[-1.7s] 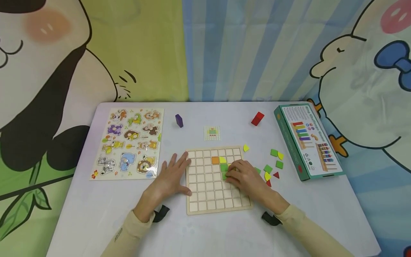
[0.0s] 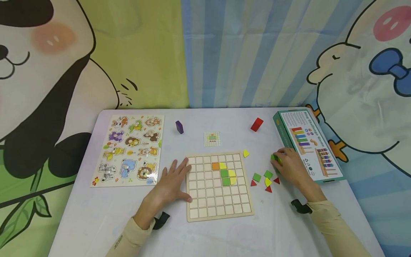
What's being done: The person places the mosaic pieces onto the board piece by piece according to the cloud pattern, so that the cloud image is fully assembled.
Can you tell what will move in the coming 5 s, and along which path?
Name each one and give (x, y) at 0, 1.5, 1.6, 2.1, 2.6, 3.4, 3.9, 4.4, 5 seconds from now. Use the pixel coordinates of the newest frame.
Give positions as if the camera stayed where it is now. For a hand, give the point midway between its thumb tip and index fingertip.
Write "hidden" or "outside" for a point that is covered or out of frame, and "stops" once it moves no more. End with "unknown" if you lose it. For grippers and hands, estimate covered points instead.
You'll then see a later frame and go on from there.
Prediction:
green square tile: (275, 158) (218, 174) stops
right hand: (271, 160) (215, 176) (215, 176) (213, 177) (214, 177) (215, 177) (243, 167) (273, 171) (278, 173)

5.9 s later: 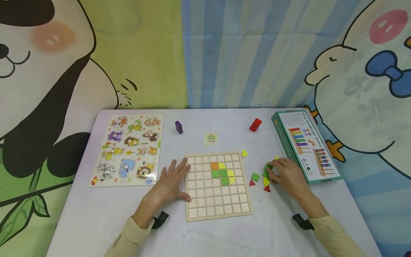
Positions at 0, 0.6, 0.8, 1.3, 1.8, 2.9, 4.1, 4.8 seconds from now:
green square tile: (269, 168) (220, 181) (216, 183) stops
yellow quarter-circle tile: (245, 153) (245, 153) (245, 153) (245, 153) (245, 153) hidden (243, 153) (225, 156)
right hand: (266, 170) (220, 182) (215, 186) (214, 187) (214, 187) (238, 162) (243, 157) (226, 160)

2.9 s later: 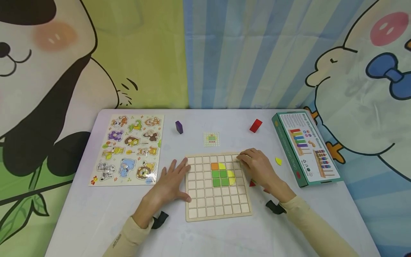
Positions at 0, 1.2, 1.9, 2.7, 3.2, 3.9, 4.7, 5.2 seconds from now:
yellow quarter-circle tile: hidden (244, 154) (225, 156) (207, 168) stops
right hand: (238, 162) (243, 157) (226, 160) (206, 171) (206, 171) (223, 168) (256, 180) (255, 183)

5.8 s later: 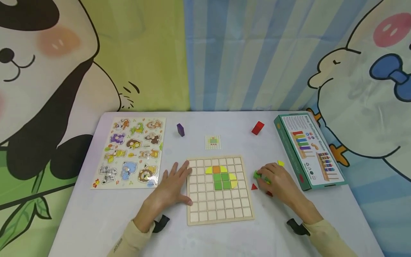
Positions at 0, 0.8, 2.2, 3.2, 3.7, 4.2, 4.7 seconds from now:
green square tile: (257, 176) (212, 177) stops
right hand: (257, 179) (211, 179) (208, 182) (240, 173) (266, 180) stops

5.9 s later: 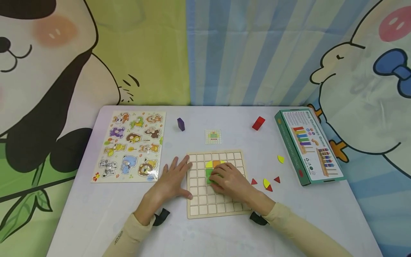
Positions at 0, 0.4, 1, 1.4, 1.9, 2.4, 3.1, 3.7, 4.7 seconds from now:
yellow quarter-circle tile: (281, 159) (281, 159) (281, 159) (281, 159) (281, 159) (277, 160) (273, 161) (249, 155) (202, 173)
right hand: (209, 183) (208, 185) (210, 185) (210, 186) (248, 166) (276, 163) (272, 165) (248, 160) (201, 175)

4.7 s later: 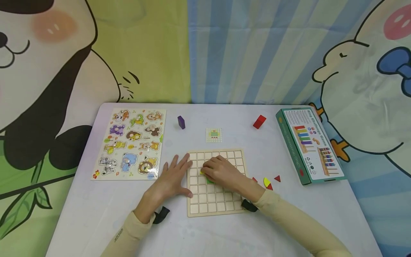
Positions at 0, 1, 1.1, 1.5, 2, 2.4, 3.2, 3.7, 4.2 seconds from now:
yellow quarter-circle tile: (266, 181) (266, 181) (266, 181) (266, 181) (266, 181) (266, 183) (266, 181) (265, 181) (251, 170)
right hand: (202, 174) (200, 176) (201, 177) (214, 174) (257, 177) (266, 185) (265, 183) (263, 184) (250, 176)

